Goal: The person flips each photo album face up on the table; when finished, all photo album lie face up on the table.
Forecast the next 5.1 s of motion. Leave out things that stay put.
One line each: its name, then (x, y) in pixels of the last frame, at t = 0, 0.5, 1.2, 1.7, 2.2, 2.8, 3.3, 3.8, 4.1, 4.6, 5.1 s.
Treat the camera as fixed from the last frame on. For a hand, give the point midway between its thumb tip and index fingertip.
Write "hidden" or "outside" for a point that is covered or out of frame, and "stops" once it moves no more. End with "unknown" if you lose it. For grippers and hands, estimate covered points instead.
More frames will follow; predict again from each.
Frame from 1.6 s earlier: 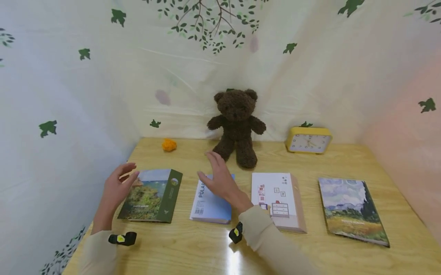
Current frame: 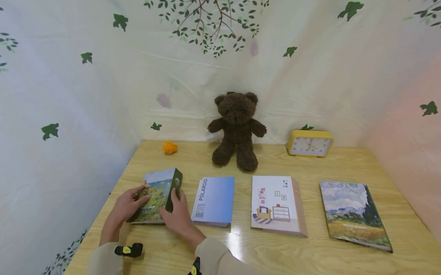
green album with coastal painting cover: (155, 196) (160, 191) (164, 186) (156, 186) (146, 188) (142, 191) (144, 194) (141, 196) stops
left hand: (150, 191) (156, 186) (158, 179) (148, 176) (138, 174) (131, 180) (129, 185) (124, 186) (123, 185) (130, 175) (172, 178)
right hand: (168, 194) (169, 184) (173, 177) (163, 176) (153, 186) (153, 195) (153, 199) (156, 198) (162, 187) (193, 170) (232, 176)

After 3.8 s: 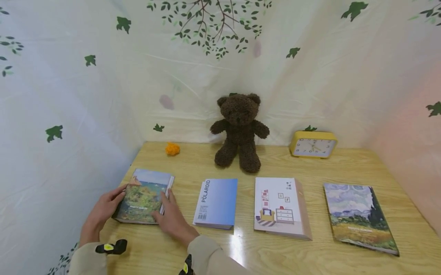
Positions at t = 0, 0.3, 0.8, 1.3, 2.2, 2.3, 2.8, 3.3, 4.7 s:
blue Polaroid album: (217, 202) (217, 202) (217, 202) (217, 202) (216, 203) (217, 202) (223, 198) (225, 193) (201, 194)
left hand: (127, 188) (126, 186) (133, 176) (175, 179) (206, 197) (207, 197) (217, 194) (220, 188) (202, 179)
right hand: (158, 199) (165, 188) (195, 172) (235, 178) (235, 192) (235, 192) (236, 184) (232, 181) (211, 187)

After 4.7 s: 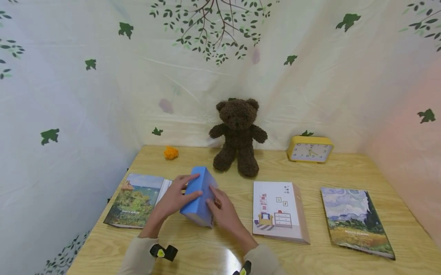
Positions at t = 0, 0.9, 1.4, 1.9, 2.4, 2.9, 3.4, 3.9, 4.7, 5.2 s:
pale pink album with room illustration: (278, 210) (278, 210) (278, 210) (278, 210) (278, 210) (278, 210) (279, 209) (283, 206) (289, 201) (285, 200)
left hand: (201, 182) (187, 191) (186, 196) (188, 188) (220, 189) (250, 207) (261, 216) (270, 216) (283, 203) (279, 192)
right hand: (210, 191) (206, 198) (205, 200) (215, 194) (249, 192) (289, 204) (300, 209) (302, 202) (305, 195) (294, 191)

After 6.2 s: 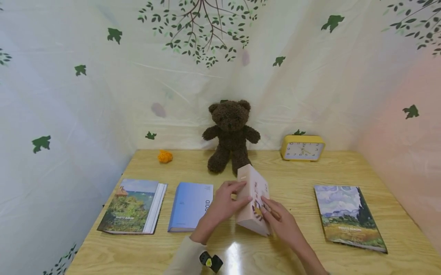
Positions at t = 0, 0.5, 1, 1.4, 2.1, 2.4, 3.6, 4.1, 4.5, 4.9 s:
left hand: (250, 189) (241, 194) (242, 200) (236, 200) (251, 192) (273, 197) (330, 230) (330, 222) (334, 219) (336, 217)
right hand: (262, 202) (262, 206) (265, 209) (264, 210) (296, 203) (326, 201) (368, 211) (371, 208) stops

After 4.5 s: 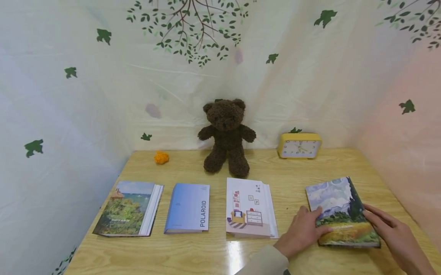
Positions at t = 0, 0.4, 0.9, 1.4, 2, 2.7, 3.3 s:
green album with wheat field painting cover: (342, 212) (343, 211) (345, 209) (337, 207) (323, 207) (308, 209) (314, 211)
left hand: (330, 218) (333, 215) (338, 209) (331, 196) (321, 196) (307, 197) (304, 200)
right hand: (366, 205) (366, 205) (362, 201) (349, 198) (335, 198) (319, 207) (322, 205)

